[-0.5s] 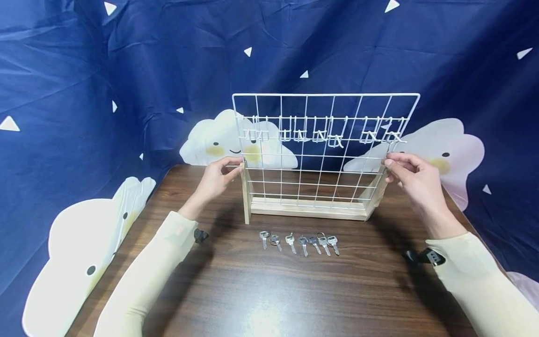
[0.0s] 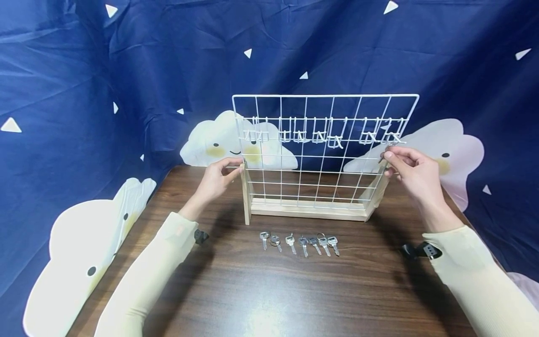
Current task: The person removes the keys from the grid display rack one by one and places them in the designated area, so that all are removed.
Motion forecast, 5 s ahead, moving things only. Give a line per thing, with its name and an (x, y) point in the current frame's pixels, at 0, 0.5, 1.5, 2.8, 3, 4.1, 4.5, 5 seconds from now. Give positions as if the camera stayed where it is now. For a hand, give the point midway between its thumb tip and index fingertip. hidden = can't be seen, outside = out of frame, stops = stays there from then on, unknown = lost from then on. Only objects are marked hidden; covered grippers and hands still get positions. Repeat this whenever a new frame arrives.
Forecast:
silver key with ring: (384, 157) (386, 152) (391, 156) (382, 179) (374, 187) (354, 220) (351, 227) (348, 237)
right hand: (391, 152) (394, 151) (401, 155) (391, 178) (383, 184) (362, 214) (360, 222) (355, 233)

